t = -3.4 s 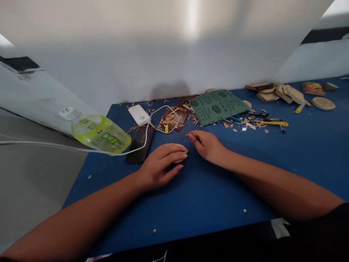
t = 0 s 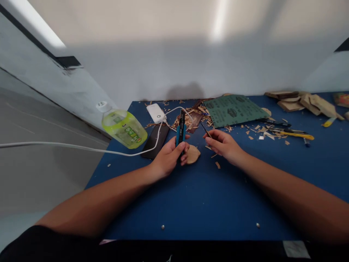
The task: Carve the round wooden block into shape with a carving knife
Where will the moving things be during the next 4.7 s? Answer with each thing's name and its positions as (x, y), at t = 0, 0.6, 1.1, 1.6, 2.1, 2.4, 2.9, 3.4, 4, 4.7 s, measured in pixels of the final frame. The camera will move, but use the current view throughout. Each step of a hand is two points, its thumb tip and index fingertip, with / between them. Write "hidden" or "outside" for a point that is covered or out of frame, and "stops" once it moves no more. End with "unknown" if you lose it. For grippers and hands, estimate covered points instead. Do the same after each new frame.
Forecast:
slim carving knife: (207, 132) (208, 132) (207, 134) (206, 134) (215, 127) (208, 136) (207, 139) (208, 138) (209, 139) (209, 133)
blue utility knife: (181, 134) (194, 141) (195, 142) (195, 142) (191, 139) (200, 144) (198, 147) stops
left hand: (188, 143)/(189, 139) (189, 147)/(196, 151) (190, 148)/(192, 159) (189, 145)/(190, 159) (182, 137)/(192, 150) (193, 152)/(195, 161) (192, 151)/(192, 162) (194, 150)/(193, 163) (193, 151)/(193, 163) (192, 148)/(193, 160)
right hand: (205, 139)/(204, 139) (210, 139)/(205, 136) (210, 139)/(204, 136) (211, 140)/(203, 134) (213, 133)/(208, 131) (209, 142)/(209, 147) (206, 144)/(213, 149) (209, 143)/(215, 149) (210, 144)/(216, 150) (211, 138)/(208, 144)

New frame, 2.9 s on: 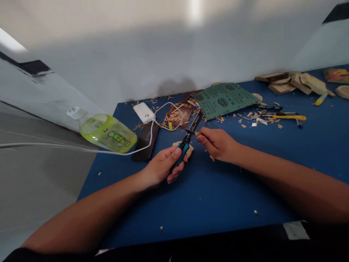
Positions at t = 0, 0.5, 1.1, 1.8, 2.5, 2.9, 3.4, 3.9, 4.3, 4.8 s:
slim carving knife: (197, 134) (198, 132) (199, 133) (199, 127) (197, 132) (201, 126) (199, 127) (201, 126) (194, 132) (193, 131)
blue utility knife: (185, 145) (185, 144) (185, 144) (183, 143) (183, 145) (173, 138) (172, 137) (171, 136) (183, 145) (175, 141)
left hand: (181, 148)/(184, 160) (183, 148)/(185, 160) (182, 148)/(185, 161) (181, 146)/(185, 158) (180, 146)/(185, 160) (171, 139)/(178, 152) (170, 138)/(177, 151) (167, 138)/(176, 150) (180, 146)/(185, 160) (171, 142)/(178, 157)
right hand: (196, 139)/(205, 143) (199, 138)/(207, 143) (200, 139)/(208, 144) (200, 132)/(199, 139) (198, 136)/(205, 143) (203, 130)/(210, 139) (200, 132)/(207, 139) (203, 127)/(201, 135) (197, 137)/(197, 139) (197, 135)/(198, 138)

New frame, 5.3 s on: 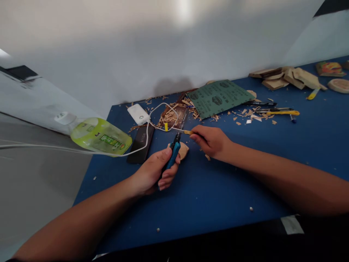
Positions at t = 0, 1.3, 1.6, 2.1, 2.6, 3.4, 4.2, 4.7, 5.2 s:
slim carving knife: (188, 132) (189, 129) (189, 131) (191, 129) (193, 127) (192, 128) (188, 133) stops
blue utility knife: (175, 147) (176, 143) (177, 145) (169, 140) (165, 139) (175, 143) (177, 147) (176, 145) (173, 144)
left hand: (171, 148)/(178, 162) (174, 144)/(179, 157) (175, 147)/(180, 160) (165, 141)/(173, 154) (160, 141)/(169, 155) (170, 143)/(178, 155) (174, 148)/(180, 162) (173, 146)/(178, 159) (169, 146)/(176, 159)
right hand: (191, 138)/(191, 139) (191, 134)/(190, 141) (191, 135)/(192, 145) (194, 132)/(194, 141) (195, 131)/(196, 140) (193, 134)/(194, 137) (191, 138)/(200, 145) (192, 138)/(202, 146) (194, 137)/(204, 144)

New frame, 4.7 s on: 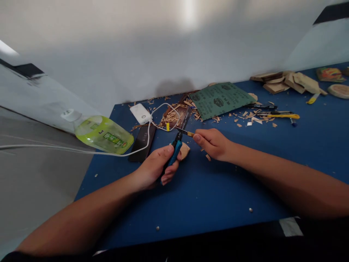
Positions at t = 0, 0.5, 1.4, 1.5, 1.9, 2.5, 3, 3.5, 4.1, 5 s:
slim carving knife: (190, 134) (192, 133) (194, 117) (193, 118) (192, 123) (187, 130) (188, 129) (189, 128) (187, 132) (188, 131)
blue utility knife: (177, 145) (174, 144) (166, 136) (166, 137) (170, 138) (178, 145) (168, 139) (175, 143) (178, 145) (166, 149)
left hand: (174, 145)/(179, 158) (171, 145)/(177, 158) (163, 135)/(173, 145) (164, 136)/(173, 145) (169, 138)/(176, 148) (175, 145)/(180, 158) (165, 138)/(172, 154) (172, 142)/(179, 155) (174, 144)/(179, 159) (160, 149)/(170, 163)
right hand: (194, 138)/(203, 146) (196, 137)/(204, 145) (195, 125)/(190, 128) (194, 126)/(191, 130) (194, 128)/(195, 139) (191, 135)/(196, 145) (191, 134)/(198, 144) (193, 134)/(193, 137) (192, 136)/(192, 142) (192, 134)/(193, 141)

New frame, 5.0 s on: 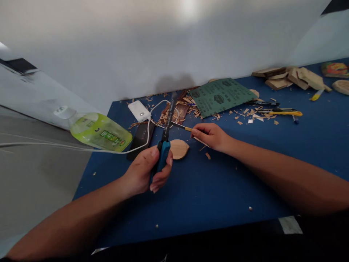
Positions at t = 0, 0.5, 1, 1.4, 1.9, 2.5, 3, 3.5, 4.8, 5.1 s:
blue utility knife: (164, 148) (177, 145) (174, 142) (177, 145) (157, 134) (176, 143) (160, 141) (175, 144) (147, 137) (150, 134)
left hand: (157, 147)/(168, 161) (174, 144)/(179, 159) (170, 142)/(177, 156) (174, 146)/(180, 159) (152, 134)/(164, 148) (173, 142)/(179, 156) (155, 142)/(164, 161) (171, 143)/(178, 159) (165, 140)/(160, 141) (161, 137)/(162, 137)
right hand: (191, 132)/(193, 139) (192, 137)/(191, 143) (194, 134)/(192, 141) (193, 136)/(191, 143) (194, 127)/(192, 132) (193, 131)/(190, 139) (191, 133)/(194, 142) (193, 132)/(195, 142) (189, 136)/(191, 148) (189, 138)/(190, 148)

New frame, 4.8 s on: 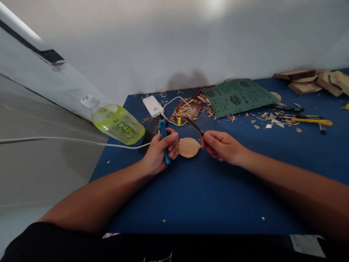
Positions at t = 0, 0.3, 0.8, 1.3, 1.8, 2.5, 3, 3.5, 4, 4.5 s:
round wooden block: (189, 148) (189, 148) (189, 148) (189, 148) (189, 148) (189, 148) (189, 149) (190, 148) (183, 139) (186, 149)
slim carving knife: (200, 131) (200, 132) (217, 130) (215, 131) (214, 152) (210, 131) (255, 94) (213, 117) (204, 127) (199, 146)
blue utility knife: (163, 131) (166, 129) (193, 131) (203, 134) (193, 138) (194, 138) (229, 107) stops
left hand: (180, 136)/(174, 137) (176, 132)/(175, 133) (191, 149)/(189, 141) (195, 152)/(193, 151) (186, 143)/(186, 166) (197, 158)/(200, 153) (192, 155)/(195, 133) (198, 162)/(190, 139) (179, 141)/(192, 137) (196, 161)/(193, 143)
right hand: (204, 135)/(204, 147) (203, 137)/(202, 147) (202, 141)/(204, 134) (198, 148)/(200, 141) (199, 165)/(197, 160) (200, 140)/(199, 140) (243, 96)/(239, 112) (214, 120)/(209, 124) (206, 136)/(204, 133) (199, 151)/(207, 153)

